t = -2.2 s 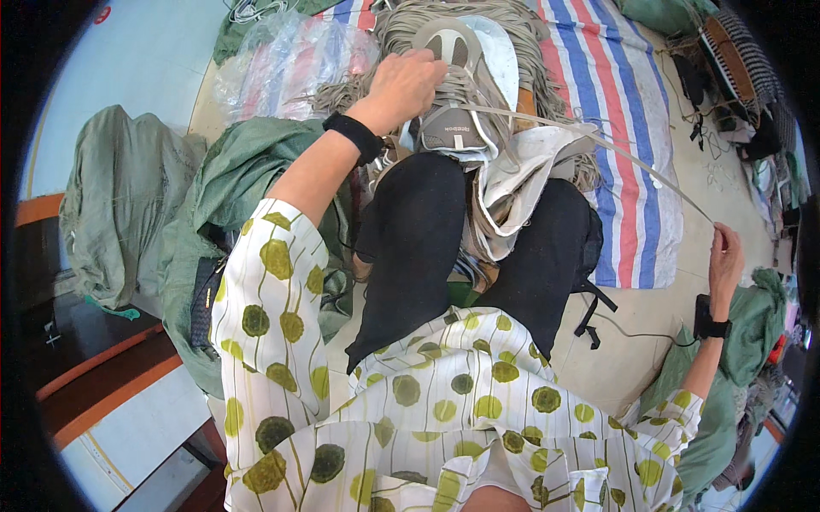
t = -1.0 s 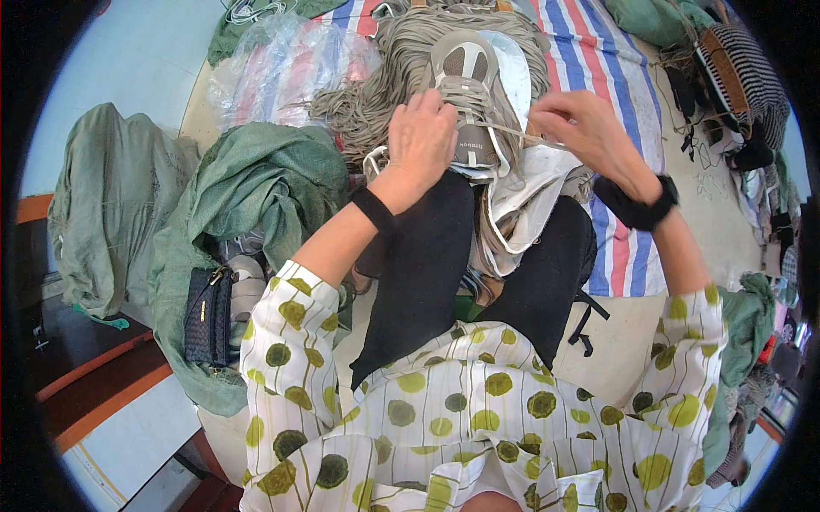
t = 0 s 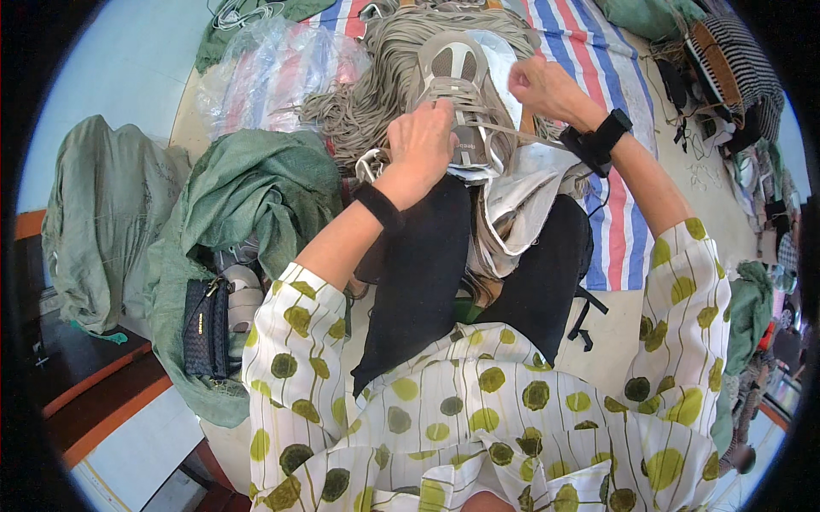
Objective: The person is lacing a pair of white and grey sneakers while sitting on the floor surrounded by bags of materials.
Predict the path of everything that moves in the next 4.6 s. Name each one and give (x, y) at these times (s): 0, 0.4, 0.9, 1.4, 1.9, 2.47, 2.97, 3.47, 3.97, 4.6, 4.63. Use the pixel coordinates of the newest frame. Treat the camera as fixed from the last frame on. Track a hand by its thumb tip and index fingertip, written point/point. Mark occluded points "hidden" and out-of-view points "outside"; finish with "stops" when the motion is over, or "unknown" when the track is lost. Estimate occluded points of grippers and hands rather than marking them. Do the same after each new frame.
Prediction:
grey and white sneaker upper: (461, 102) (453, 104) (446, 108) (436, 106) (446, 106) (451, 105) (427, 109) (447, 105) (453, 100) (438, 106) (438, 106)
flat beige shoelace: (477, 118) (451, 114) (422, 136) (386, 152) (443, 112) (452, 115) (423, 121) (441, 108) (455, 106) (436, 115) (437, 116)
left hand: (448, 135)/(441, 122) (408, 162)/(408, 153) (309, 196)/(304, 195) (230, 265)/(229, 264) (408, 109)/(404, 105) (432, 131)/(418, 129) (390, 142)/(389, 153) (427, 127)/(426, 119) (432, 119)/(435, 104) (417, 117)/(420, 108) (413, 118)/(416, 109)
right hand: (513, 90)/(517, 88) (482, 91)/(480, 77) (487, 112)/(495, 114) (464, 121)/(460, 107) (476, 136)/(490, 127) (484, 142)/(494, 140) (486, 141)/(489, 140) (460, 107)/(461, 100) (481, 87)/(487, 84) (470, 123)/(481, 118) (468, 121)/(481, 119)

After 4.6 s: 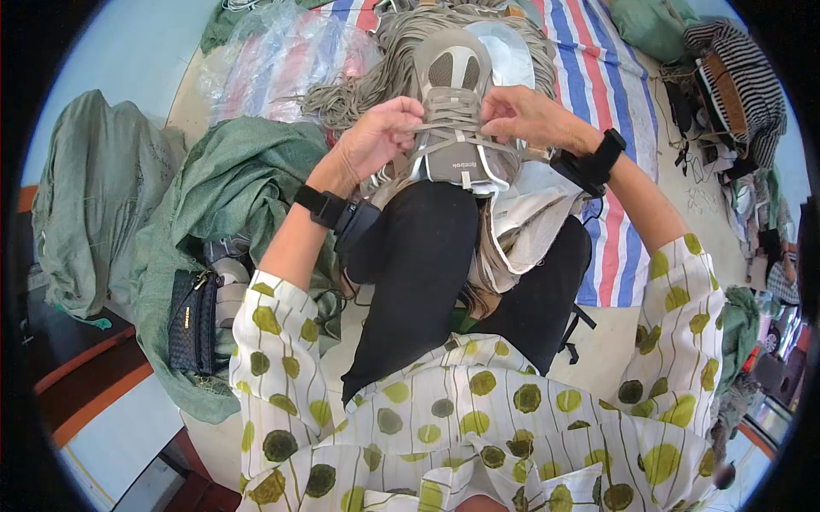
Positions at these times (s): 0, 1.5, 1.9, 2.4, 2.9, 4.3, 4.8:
grey and white sneaker upper: (454, 110) (458, 110) (468, 107) (479, 108) (468, 110) (462, 117) (470, 114)
flat beige shoelace: (451, 120) (454, 120) (469, 120) (492, 120) (480, 126) (438, 117) (466, 107)
left hand: (427, 120)/(431, 111) (422, 113)/(401, 113) (434, 122)/(430, 112) (453, 118)/(451, 104) (441, 129)/(436, 122) (407, 137)/(406, 132) (452, 109)/(457, 101)
right hand: (483, 130)/(495, 128) (491, 152)/(504, 151) (525, 152)/(533, 151) (582, 138)/(585, 138) (563, 160)/(560, 164) (467, 95)/(468, 85) (483, 114)/(487, 106)

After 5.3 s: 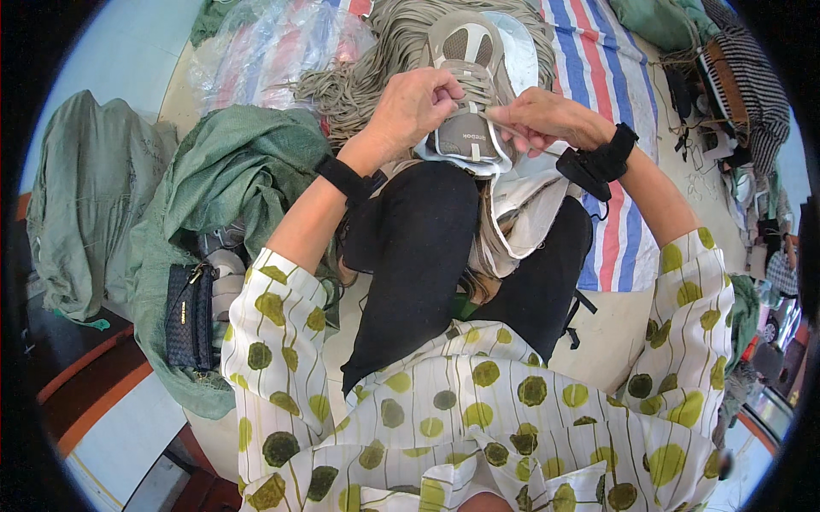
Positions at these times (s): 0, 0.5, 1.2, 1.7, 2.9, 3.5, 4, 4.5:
left hand: (450, 103)/(451, 95) (452, 118)/(452, 111) (417, 109)/(424, 102) (436, 118)/(442, 106) (427, 120)/(440, 102) (437, 119)/(434, 113) (447, 99)/(450, 92) (450, 122)/(455, 114)
right hand: (496, 117)/(508, 140) (544, 112)/(530, 100) (530, 148)/(532, 150) (481, 126)/(492, 146) (511, 119)/(504, 112) (480, 120)/(494, 114) (489, 112)/(495, 135) (536, 133)/(511, 112)

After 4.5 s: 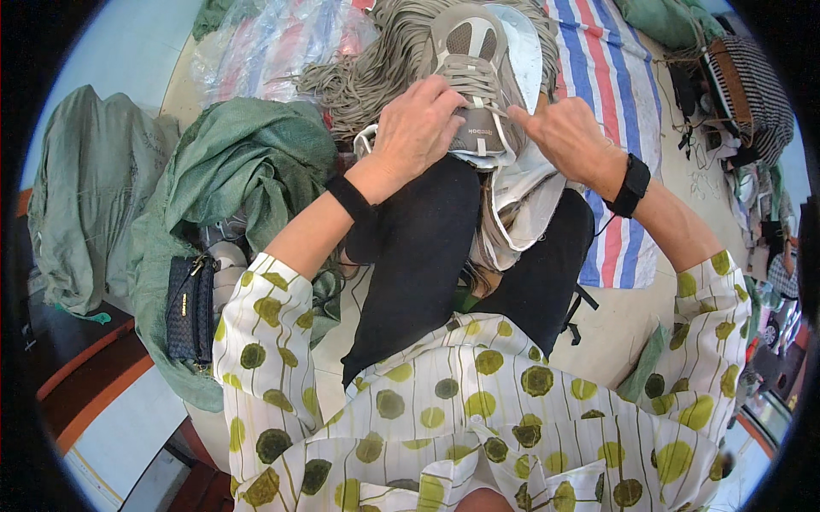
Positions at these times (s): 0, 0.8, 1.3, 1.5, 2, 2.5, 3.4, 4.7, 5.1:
flat beige shoelace: (479, 97) (471, 95) (465, 101) (471, 94) (466, 87) (459, 85) (537, 96) (471, 84) (470, 82)
left hand: (455, 115)/(459, 107) (425, 102)/(428, 96) (404, 102)/(400, 104) (440, 98)/(444, 87) (436, 126)/(456, 111) (435, 130)/(460, 109) (445, 103)/(445, 94) (469, 132)/(477, 123) (490, 134)/(490, 118)
right hand: (540, 127)/(516, 106) (502, 141)/(519, 154) (535, 123)/(542, 122) (503, 113)/(513, 110) (507, 112)/(498, 98) (480, 95)/(479, 100) (676, 106)/(669, 95) (512, 92)/(519, 91) (509, 102)/(509, 104)

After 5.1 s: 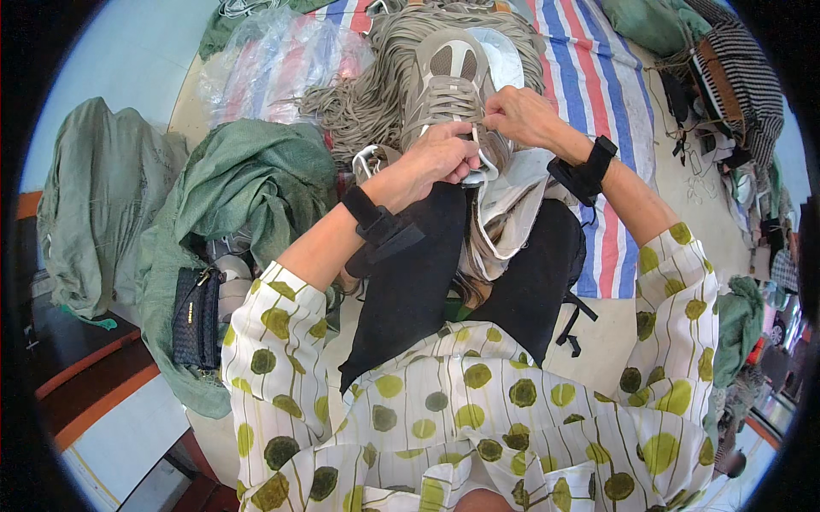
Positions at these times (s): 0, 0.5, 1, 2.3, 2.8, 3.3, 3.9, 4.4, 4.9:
flat beige shoelace: (456, 102) (450, 101) (423, 114) (460, 97) (459, 90) (455, 98) (458, 99) (457, 95) (495, 182)
left hand: (474, 151)/(476, 136) (481, 165)/(481, 130) (399, 125)/(399, 128) (422, 115)/(420, 105) (431, 127)/(440, 114) (478, 171)/(480, 151) (467, 131)/(468, 122) (480, 128)/(486, 134) (485, 288)/(476, 290)
right hand: (493, 120)/(494, 121) (487, 119)/(493, 115) (451, 118)/(452, 107) (502, 133)/(507, 122) (492, 129)/(498, 116) (492, 123)/(501, 121) (495, 115)/(502, 121) (492, 129)/(502, 129) (466, 215)/(437, 187)

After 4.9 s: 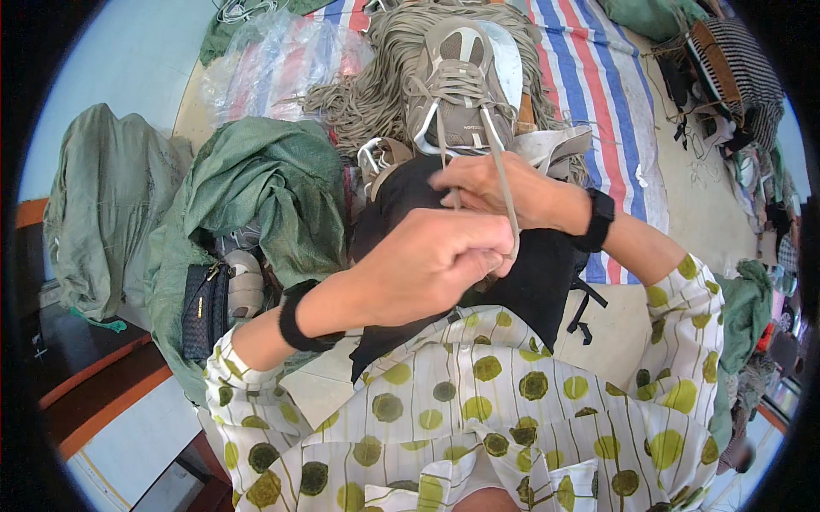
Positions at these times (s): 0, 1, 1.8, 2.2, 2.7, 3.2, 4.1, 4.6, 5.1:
flat beige shoelace: (497, 160) (529, 185) (496, 135) (486, 149) (428, 200) (505, 161) (457, 104) (464, 91) (425, 94)
left hand: (492, 259)/(483, 263) (441, 78)/(446, 74) (505, 141)/(500, 144) (477, 134)/(481, 145) (382, 286)/(376, 297) (533, 257)/(506, 286) (241, 132)/(248, 133) (150, 78)/(152, 70) (142, 109)/(138, 101)
right hand: (471, 197)/(442, 170) (583, 253)/(587, 272) (489, 105)/(492, 101) (492, 100)/(492, 89) (502, 98)/(517, 108) (463, 172)/(459, 154) (640, 128)/(627, 121) (708, 87)/(700, 78) (507, 117)/(509, 116)

